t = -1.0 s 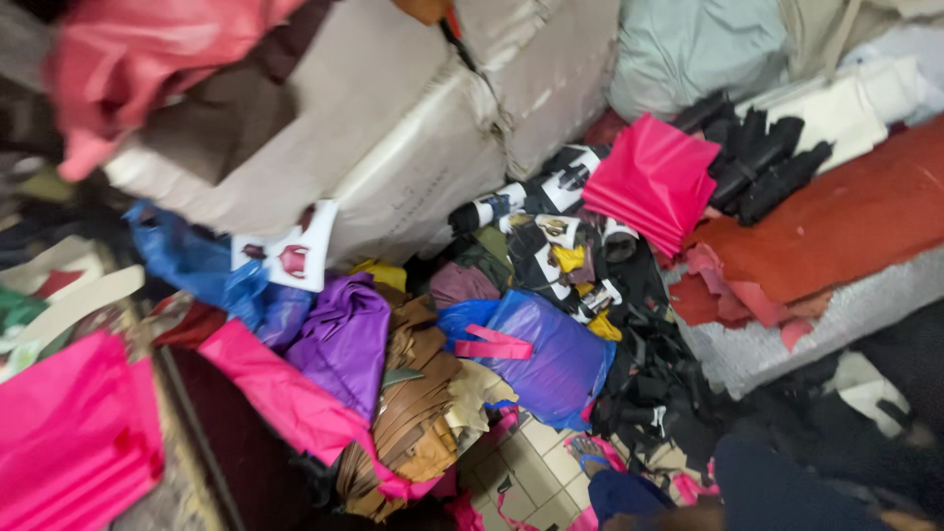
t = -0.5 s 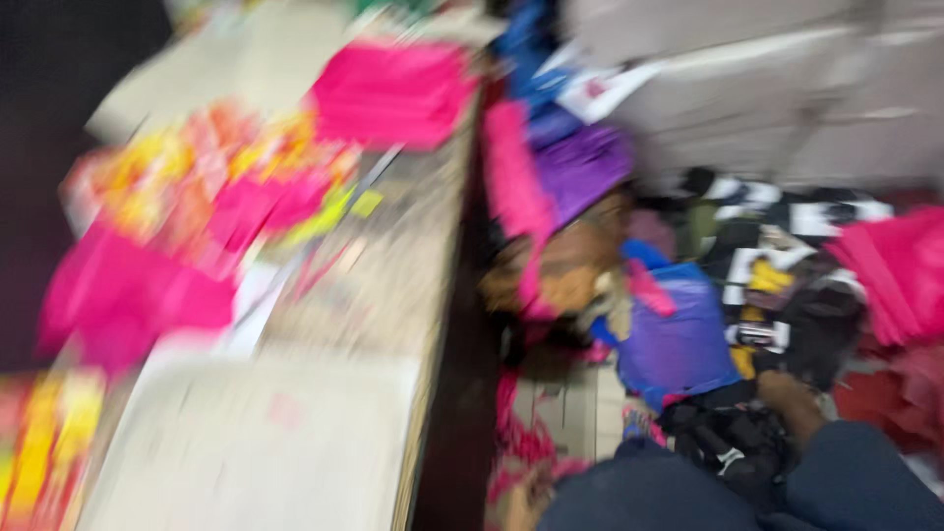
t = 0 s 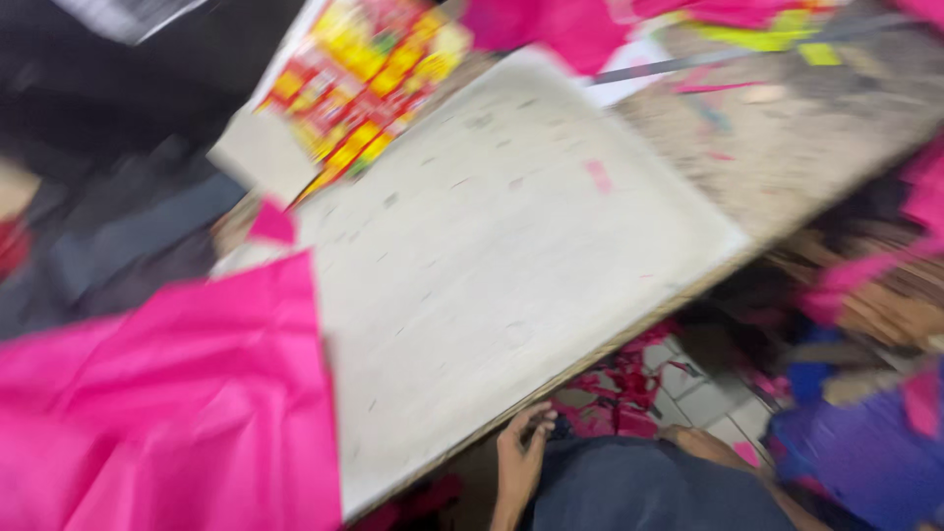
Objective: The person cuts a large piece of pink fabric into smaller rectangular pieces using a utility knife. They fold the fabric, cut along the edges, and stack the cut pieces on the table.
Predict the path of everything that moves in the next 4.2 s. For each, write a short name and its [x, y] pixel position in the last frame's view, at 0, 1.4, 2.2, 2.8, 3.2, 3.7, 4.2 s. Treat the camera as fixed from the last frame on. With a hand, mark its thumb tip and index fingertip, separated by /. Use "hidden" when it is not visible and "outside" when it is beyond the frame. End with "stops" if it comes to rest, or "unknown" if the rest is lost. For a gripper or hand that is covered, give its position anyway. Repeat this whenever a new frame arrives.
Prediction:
large pink fabric sheet: [170, 413] [178, 447] [176, 468] [209, 396] [304, 370] [271, 385] [249, 399]
teal utility knife: [708, 115] hidden hidden hidden [711, 109] [664, 105] [565, 303]
long pink fabric strip: hidden [391, 526] outside [647, 148] [652, 218] stops
left hand: [538, 425]/[543, 404] outside [331, 521]/[344, 527] [433, 323]/[414, 317] [483, 314]/[495, 328] [482, 313]/[490, 346] [513, 331]/[491, 344]
right hand: [661, 450]/[648, 432] [536, 495]/[516, 509] outside/[390, 528] [655, 134]/[621, 115] [724, 125]/[711, 109] [659, 103]/[669, 89] [583, 309]/[584, 305]

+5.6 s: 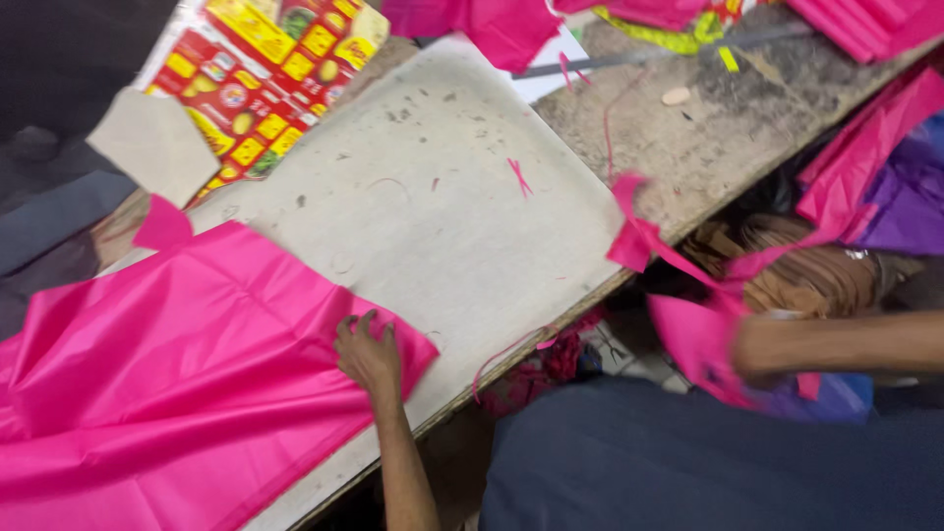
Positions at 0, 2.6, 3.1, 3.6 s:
large pink fabric sheet: [192, 391] outside stops
left hand: [401, 319]/[379, 308] outside outside outside

